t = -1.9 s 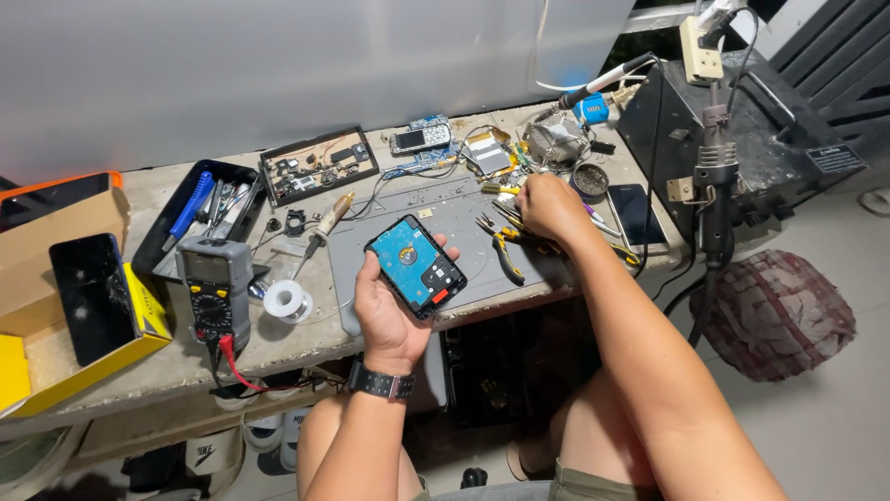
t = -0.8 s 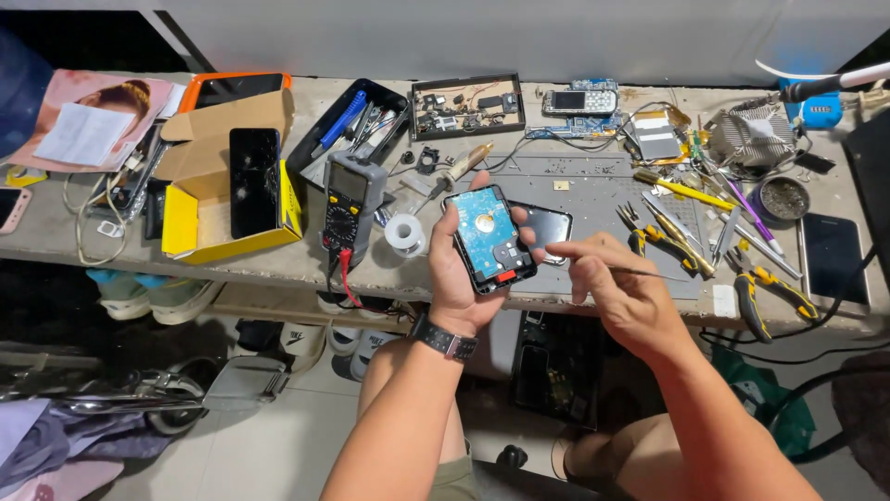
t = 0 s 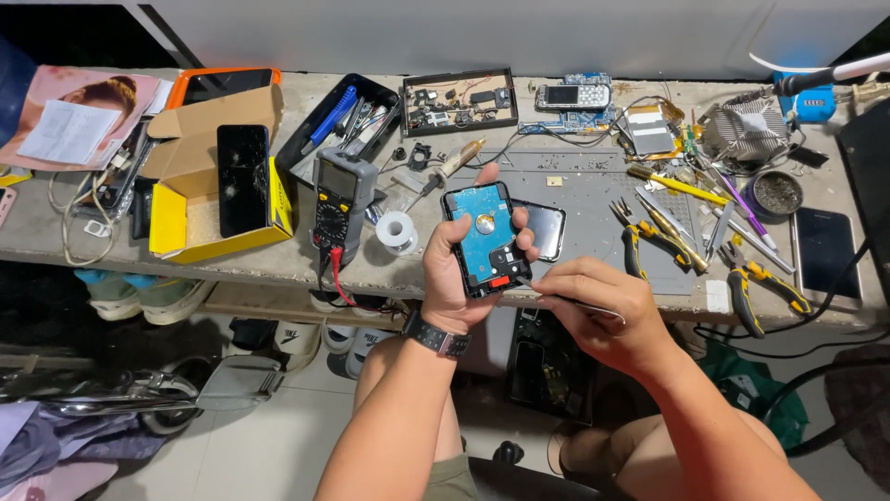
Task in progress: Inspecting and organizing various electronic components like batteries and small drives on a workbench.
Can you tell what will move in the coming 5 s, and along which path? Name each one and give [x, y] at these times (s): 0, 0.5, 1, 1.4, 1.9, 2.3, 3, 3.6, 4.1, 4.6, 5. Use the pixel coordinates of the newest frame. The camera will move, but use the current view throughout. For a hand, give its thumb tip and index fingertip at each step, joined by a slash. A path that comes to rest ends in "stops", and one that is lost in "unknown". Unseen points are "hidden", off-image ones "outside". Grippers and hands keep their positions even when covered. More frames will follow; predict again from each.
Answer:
2.5-inch hard drive with blue circuit board and white label: [488, 237] [482, 234] [481, 231] [474, 227] [517, 234] [520, 237] [515, 232] [560, 215] [589, 206] [597, 206] [578, 214]
black drive enclosure shell with red tab: [489, 244] [483, 241] [483, 245] [481, 242] [519, 246] [513, 252] [509, 257] [494, 246] [473, 233] [493, 238] [501, 238]
thin metal pry tool: [578, 303] [575, 315] [582, 313] [668, 221] stops
left hand: [468, 220]/[495, 171] [461, 213]/[486, 176] [453, 205]/[481, 181] [451, 200]/[482, 180] [497, 205]/[522, 181] [475, 201]/[521, 185] [461, 201]/[497, 190] [453, 198]/[499, 187] [454, 207]/[479, 187] [479, 227]/[444, 182] [482, 225]/[466, 186]
right hand: [541, 293]/[531, 291] [535, 285]/[520, 286] [536, 282]/[529, 279] [615, 256]/[624, 226] [565, 270]/[561, 247] [537, 269]/[526, 245] [545, 257]/[530, 235] [591, 232]/[583, 218] [616, 221]/[614, 216] [626, 216]/[631, 195] [612, 225]/[621, 200]

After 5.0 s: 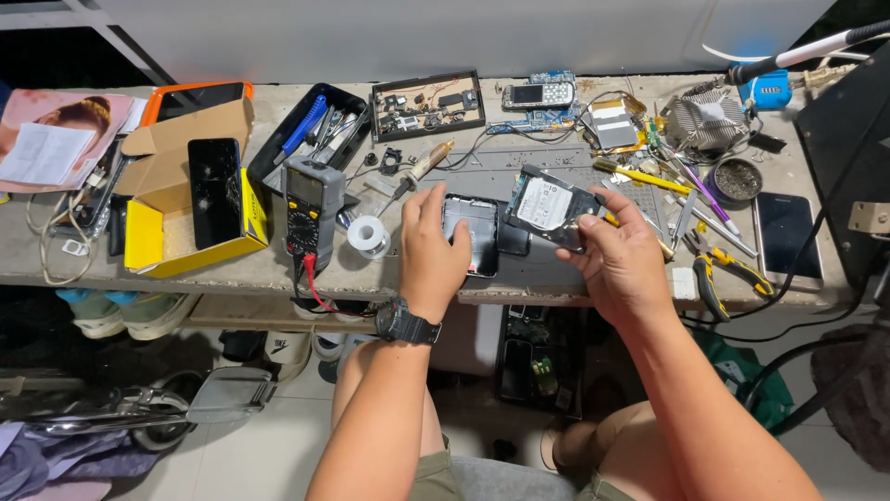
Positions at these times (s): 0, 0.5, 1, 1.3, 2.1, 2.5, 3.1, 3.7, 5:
2.5-inch hard drive with blue circuit board and white label: [552, 209] [536, 210] [503, 222] [499, 224] [533, 253] [534, 252] [539, 248] [536, 247] [532, 256]
left hand: [460, 224]/[442, 186] [471, 214]/[478, 199] [481, 214]/[486, 205] [490, 224]/[483, 201] [518, 252]/[515, 207] [518, 253]/[516, 209] [527, 274]/[520, 201] [535, 268]/[519, 202] [527, 258]/[526, 213]
right hand: [585, 218]/[594, 193] [561, 230]/[575, 209] [532, 250]/[544, 231] [519, 257]/[535, 236] [547, 234]/[543, 229] [542, 241]/[539, 237] [552, 236]/[547, 230] [554, 235]/[550, 227] [580, 223]/[566, 215]

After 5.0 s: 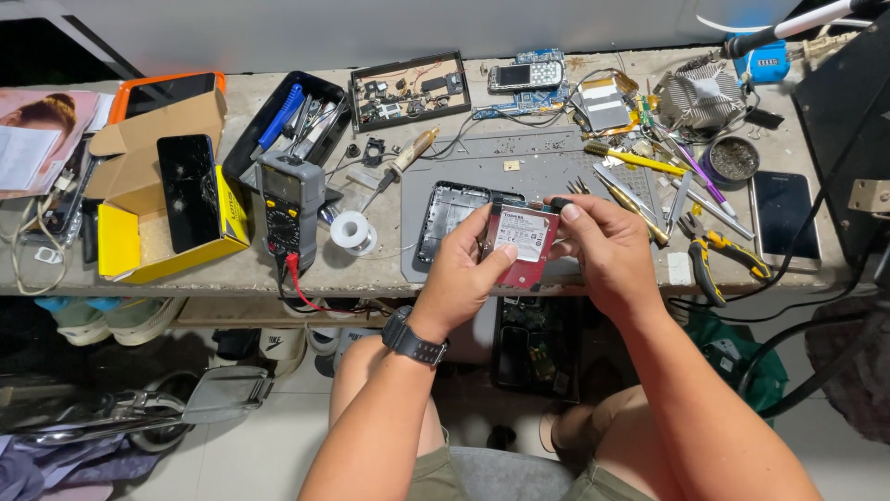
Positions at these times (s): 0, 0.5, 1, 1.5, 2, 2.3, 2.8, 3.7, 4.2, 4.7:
2.5-inch hard drive with blue circuit board and white label: [520, 244] [530, 252] [525, 241] [529, 239] [517, 231] [533, 257] [534, 257] [526, 235] stops
left hand: [515, 247]/[513, 199] [523, 258]/[528, 210] [516, 247]/[520, 220] [518, 240]/[523, 235] [512, 237]/[515, 214] [527, 255]/[536, 220] [521, 260]/[539, 220] [513, 237]/[513, 233] [504, 230]/[505, 245] [518, 235]/[511, 230]
right hand: [569, 208]/[554, 200] [572, 225]/[585, 242] [569, 219]/[568, 204] [556, 251]/[545, 232] [574, 215]/[558, 202] [558, 231]/[544, 221] [570, 217]/[555, 218] [574, 222]/[577, 214] [570, 232]/[561, 204] [567, 228]/[558, 228]

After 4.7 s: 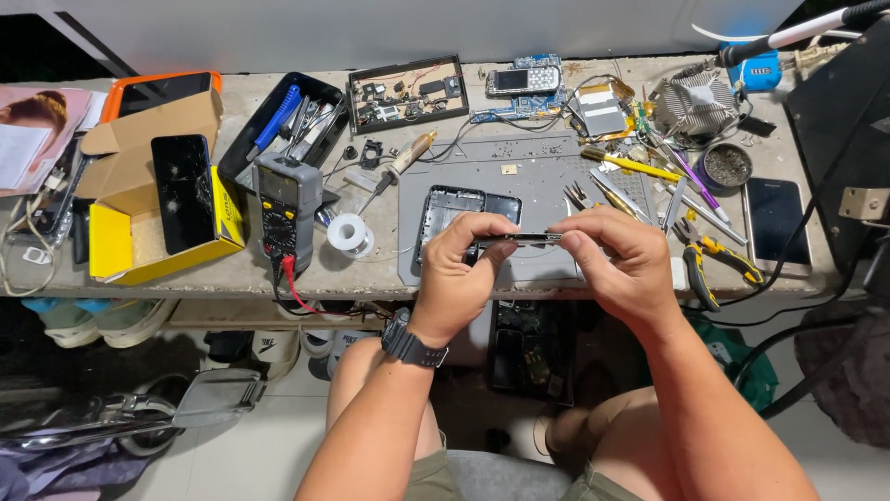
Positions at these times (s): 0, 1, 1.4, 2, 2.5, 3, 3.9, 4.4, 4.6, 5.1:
2.5-inch hard drive with blue circuit board and white label: [517, 238] [532, 247] [533, 269] [530, 272] [525, 262] [482, 224] [490, 210] [498, 208] [507, 213] [522, 228]
left hand: [516, 239]/[510, 234] [536, 292]/[541, 223] [528, 286]/[558, 253] [518, 271]/[561, 271] [500, 248]/[557, 263] [488, 232]/[484, 197] [484, 231]/[477, 199] [502, 245]/[490, 200] [511, 248]/[503, 206] [514, 259]/[516, 215]
right hand: [565, 232]/[556, 232] [567, 232]/[563, 202] [551, 244]/[548, 214] [556, 245]/[550, 216] [565, 224]/[563, 199] [524, 264]/[522, 236] [528, 225]/[531, 198] [508, 230]/[505, 231] [520, 227]/[521, 232] [545, 223]/[545, 229]

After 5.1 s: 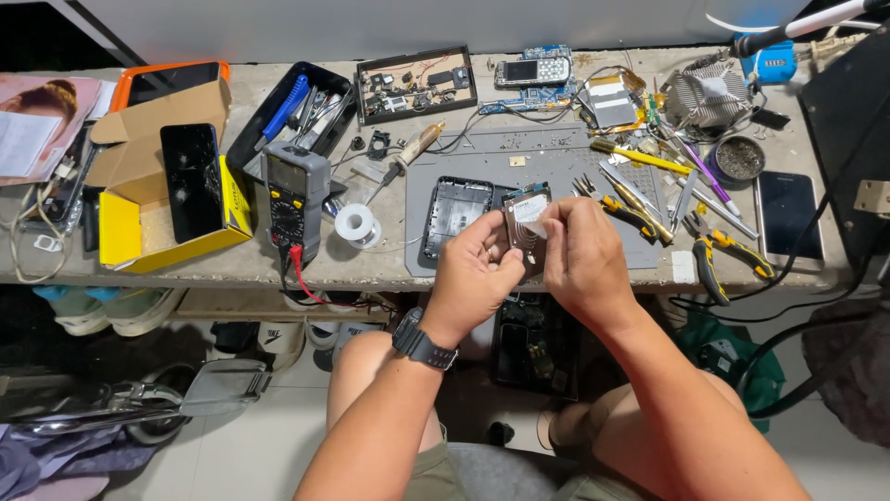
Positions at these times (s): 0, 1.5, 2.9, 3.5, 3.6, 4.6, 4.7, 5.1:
left hand: [520, 254]/[523, 210] [520, 242]/[521, 219] [510, 227]/[508, 203] [515, 227]/[511, 202] [515, 226]/[511, 203] [517, 226]/[512, 188] [514, 226]/[510, 187] [505, 227]/[506, 189]
right hand: [552, 218]/[552, 224] [558, 216]/[549, 222] [541, 235]/[530, 242] [546, 232]/[532, 237] [549, 227]/[538, 228] [552, 230]/[541, 240] stops

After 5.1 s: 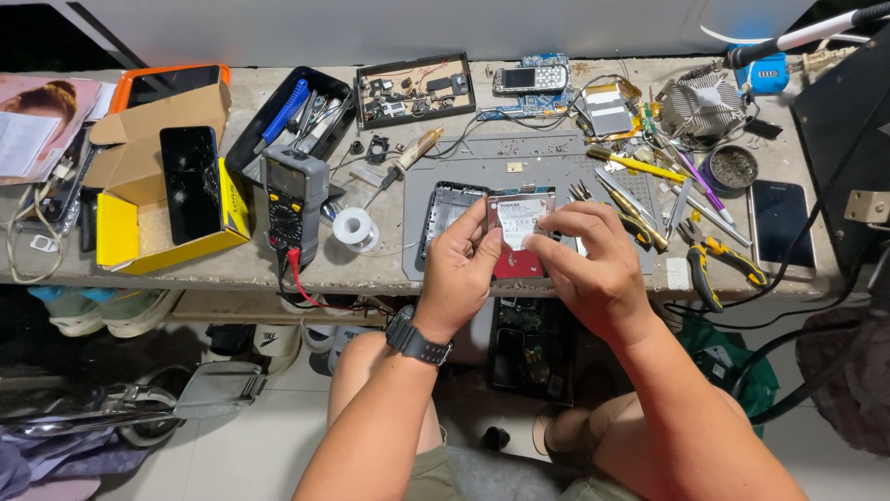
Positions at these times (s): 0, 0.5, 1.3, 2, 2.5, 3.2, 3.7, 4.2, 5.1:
2.5-inch hard drive with blue circuit board and white label: [521, 232] [521, 233] [520, 232] [520, 233] [519, 233] [511, 236] [506, 239] [514, 240] [531, 249]
left hand: [500, 229]/[501, 191] [488, 227]/[494, 190] [489, 226]/[497, 189] [485, 228]/[494, 193] [488, 227]/[498, 191] [476, 221]/[487, 189] [490, 221]/[486, 193] [505, 232]/[494, 193] [512, 255]/[511, 192]
right hand: [542, 235]/[530, 243] [541, 235]/[530, 242] [544, 236]/[530, 241] [543, 236]/[529, 240] [540, 237]/[525, 239] [531, 247]/[515, 248] [525, 250]/[510, 253] [559, 226]/[553, 208] [536, 263]/[535, 203]

